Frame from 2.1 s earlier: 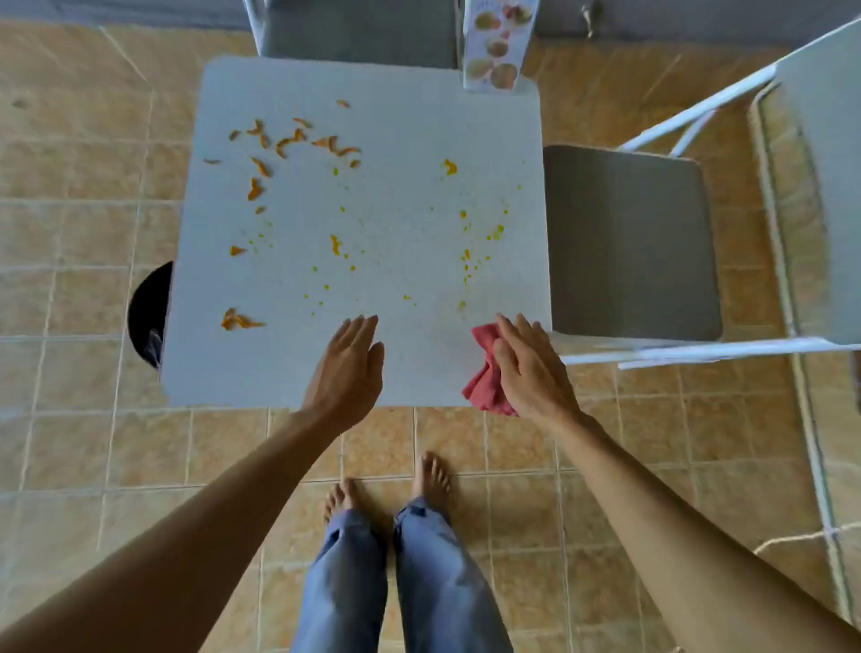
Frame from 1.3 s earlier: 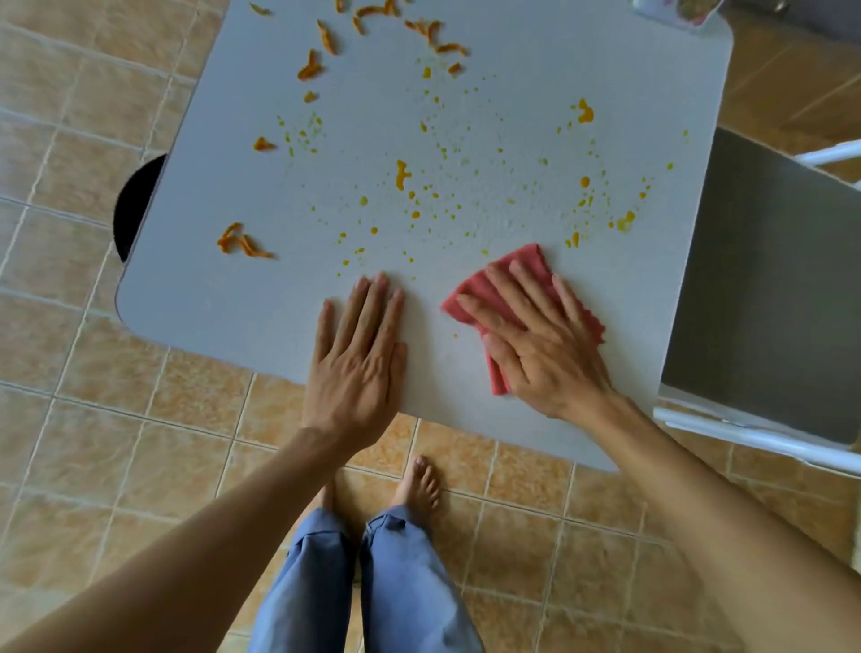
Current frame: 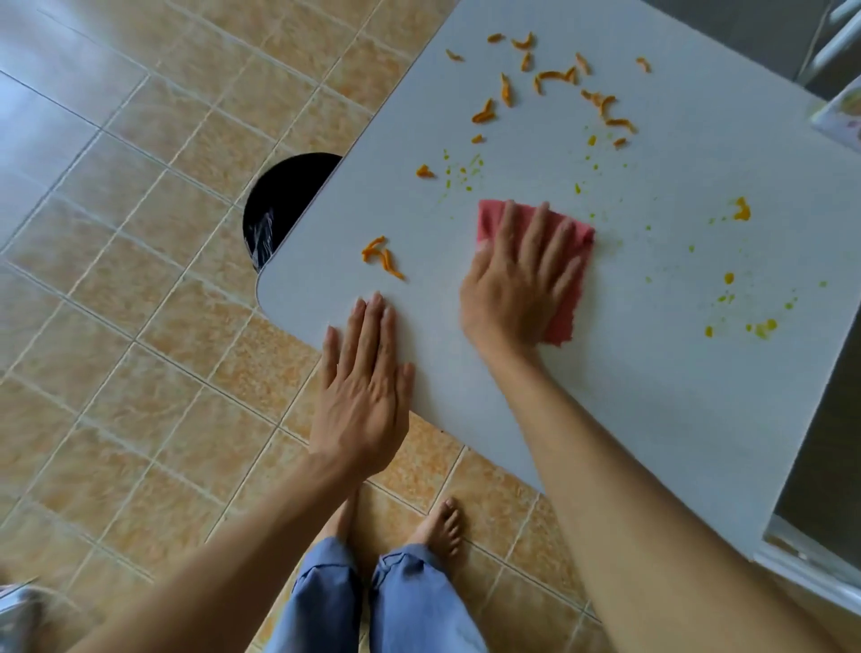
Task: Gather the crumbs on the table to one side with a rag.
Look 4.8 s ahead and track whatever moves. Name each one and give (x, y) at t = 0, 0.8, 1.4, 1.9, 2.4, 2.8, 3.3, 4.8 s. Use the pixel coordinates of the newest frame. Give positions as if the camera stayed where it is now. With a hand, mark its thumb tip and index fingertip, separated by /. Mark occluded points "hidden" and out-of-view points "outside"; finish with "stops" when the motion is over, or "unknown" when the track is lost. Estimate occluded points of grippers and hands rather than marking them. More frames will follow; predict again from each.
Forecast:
red cleaning rag: (538, 263) (501, 306) (588, 228) (490, 171) (570, 235) (593, 329) (762, 334) (673, 238)
left hand: (405, 363)/(381, 307) (402, 358)/(377, 304) (464, 316)/(463, 268) (466, 312)/(464, 264) (468, 315)/(459, 266) (497, 306)/(491, 258) (585, 243)/(565, 194) (592, 237)/(569, 187)
right hand: (487, 246)/(509, 211) (463, 303)/(485, 261) (553, 214)/(577, 182) (457, 175)/(459, 142) (536, 224)/(557, 194) (565, 325)/(583, 284) (741, 324)/(762, 292) (660, 257)/(649, 214)

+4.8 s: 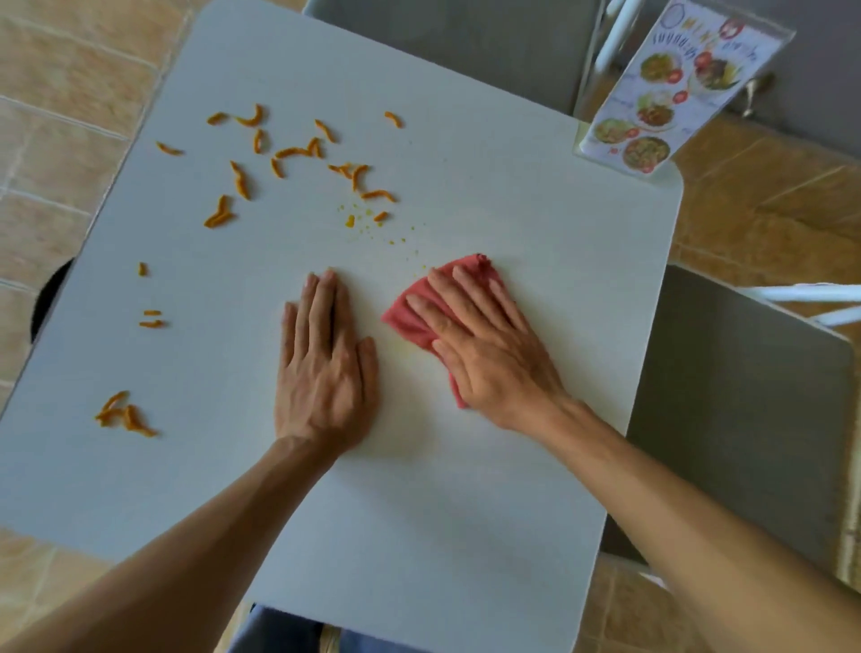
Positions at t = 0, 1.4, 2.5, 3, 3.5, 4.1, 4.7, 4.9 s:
red cleaning rag: (451, 316) (380, 256) (287, 156) (389, 165) (211, 106) (362, 129) (368, 253) (518, 217)
orange snack crumbs: (293, 162) (293, 162) (233, 183) (238, 202) stops
left hand: (361, 338)/(328, 286) (278, 284)/(242, 243) stops
right hand: (441, 341)/(423, 294) (341, 266)/(344, 217) (261, 168)/(254, 129) (377, 173)/(372, 134) (183, 123)/(164, 79) (346, 135)/(348, 98) (345, 273)/(339, 225) (495, 222)/(515, 186)

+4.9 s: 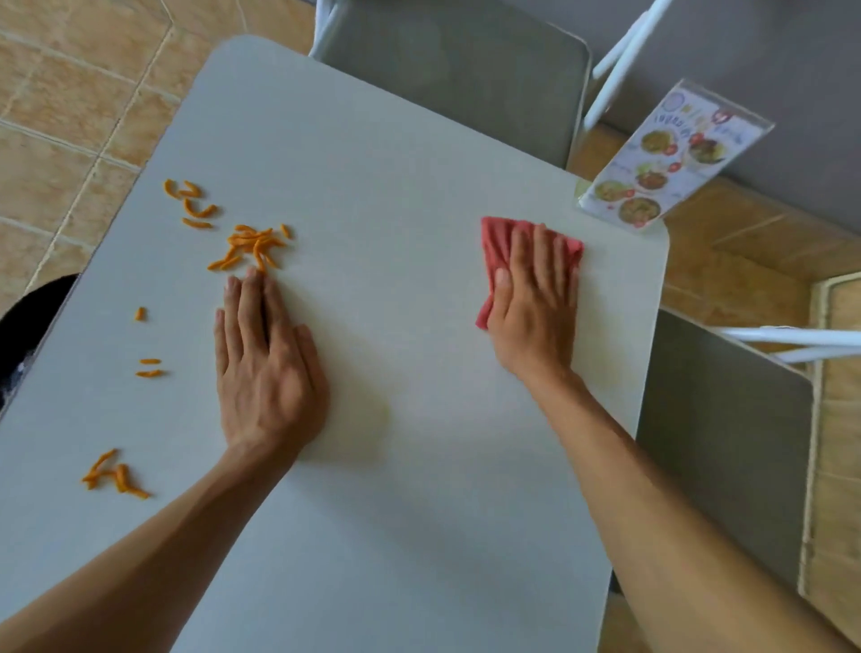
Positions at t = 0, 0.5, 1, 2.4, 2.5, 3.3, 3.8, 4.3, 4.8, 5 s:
red cleaning rag: (527, 267) (515, 432) (305, 360) (244, 169) (211, 189) (415, 383) (510, 517) outside (336, 557) (396, 523)
left hand: (292, 329)/(258, 282) (279, 360)/(249, 307) (238, 452)/(206, 397) (240, 455)/(210, 397) (240, 457)/(209, 399) (238, 453)/(208, 399) (239, 460)/(208, 403) (352, 552)/(337, 485) (224, 601)/(224, 531) (50, 603)/(31, 531)
right hand: (507, 271)/(524, 236) (484, 438)/(524, 414) (279, 391)/(285, 335) (216, 184)/(210, 136) (190, 204)/(177, 160) (398, 396)/(413, 351) (486, 516)/(521, 481) outside/(497, 621) (307, 589)/(320, 528) (369, 535)/(410, 497)

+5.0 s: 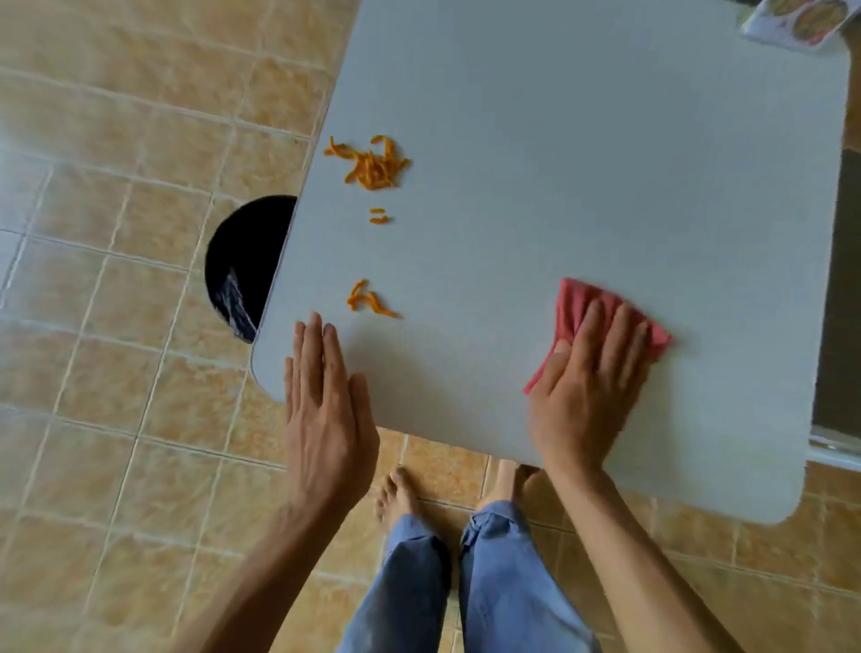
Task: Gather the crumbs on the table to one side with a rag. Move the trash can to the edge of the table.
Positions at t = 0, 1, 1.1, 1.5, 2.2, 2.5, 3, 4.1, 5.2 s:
red cleaning rag: (596, 333) (363, 260) (369, 313) (299, 301) (366, 244) (476, 289) (501, 165) (472, 174) (472, 174)
round trash can with black liner: (248, 264) (248, 264) (248, 264) (248, 264) (248, 264) (248, 264) (248, 264) (248, 264) (157, 173)
left hand: (350, 376)/(324, 329) (292, 372)/(260, 330) (281, 378)/(248, 336) (258, 384)/(232, 343) (292, 268)/(268, 243) (329, 256)/(296, 216) (338, 259)/(307, 220) (189, 247)/(196, 213) (88, 220)/(86, 144)
right hand: (573, 342)/(604, 312) (350, 278)/(362, 233) (353, 330)/(363, 281) (285, 313)/(279, 268) (350, 259)/(356, 211) (459, 305)/(463, 257) (475, 180)/(500, 145) (294, 249)/(322, 231) (210, 215)/(220, 143)

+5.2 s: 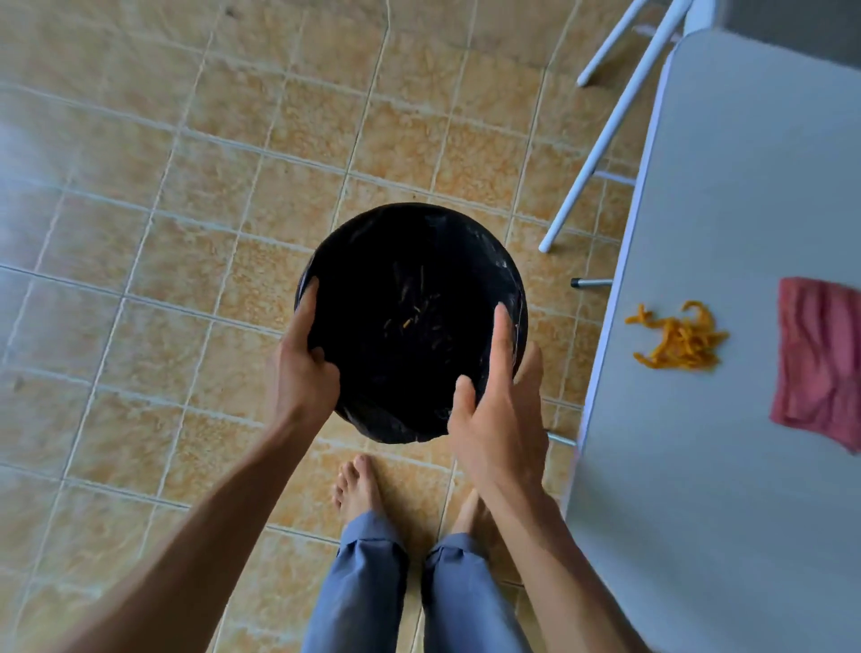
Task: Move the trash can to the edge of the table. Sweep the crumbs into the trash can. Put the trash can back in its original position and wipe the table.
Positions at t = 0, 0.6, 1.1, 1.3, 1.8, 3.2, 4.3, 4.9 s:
red cleaning rag: (821, 361) (847, 344) (739, 328) (673, 313) (767, 331) (721, 363) stops
round trash can with black liner: (410, 323) (501, 335) (515, 337) (522, 336) (518, 349) (430, 354) (395, 316) (390, 319)
orange snack crumbs: (682, 339) (682, 339) (633, 331) (571, 315) (389, 325) stops
left hand: (309, 363)/(311, 274) (415, 374)/(418, 281) (441, 375)/(447, 288) (448, 373)/(458, 285) (440, 387)/(446, 300) (321, 401)/(314, 317) (324, 335)/(306, 278) (347, 342)/(322, 280)
right hand: (468, 372)/(505, 302) (808, 332)/(828, 289) (729, 336)/(750, 300) (665, 323)/(685, 289) (810, 350)/(825, 304) (499, 333)/(507, 272) (463, 320)/(456, 273) (465, 308)/(458, 279)

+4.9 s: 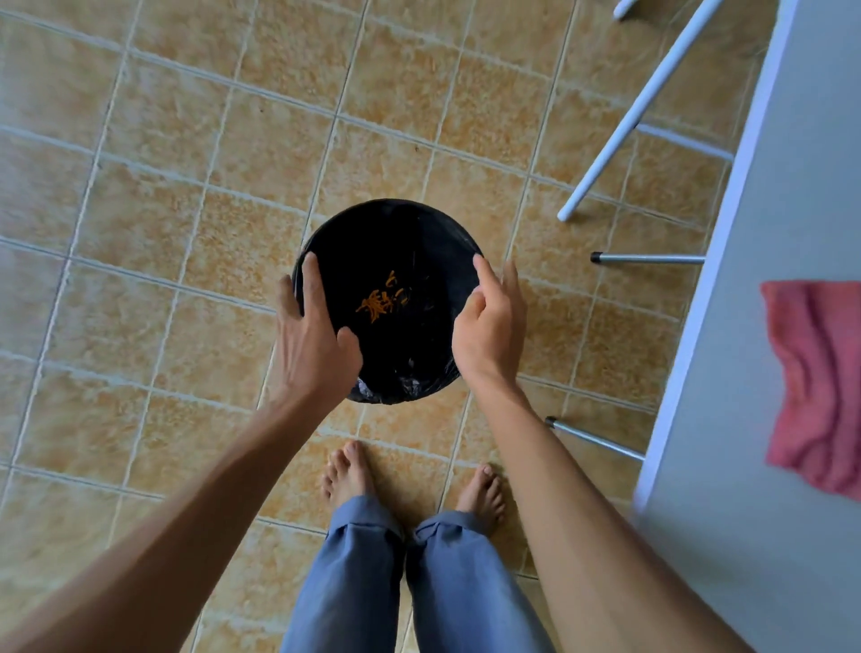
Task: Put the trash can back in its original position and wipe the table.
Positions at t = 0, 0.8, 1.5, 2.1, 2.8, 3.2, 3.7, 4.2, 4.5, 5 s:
red cleaning rag: (818, 384) (785, 330) outside (761, 183) outside outside (710, 378) (700, 410) (707, 439) (655, 477)
left hand: (340, 331)/(308, 251) (729, 395)/(776, 273) (764, 404)/(755, 329) (768, 398)/(757, 325) (778, 399)/(758, 327) (774, 486)/(736, 408) (705, 579)/(677, 508) (700, 576)/(684, 513) (695, 580)/(679, 513) (659, 628)/(626, 564)
right hand: (485, 291)/(477, 254) (819, 347)/(823, 280) outside (797, 194)/(745, 144) outside outside (745, 432)/(724, 346) (740, 461)/(720, 396) (743, 501)/(721, 419) (690, 541)/(663, 475)

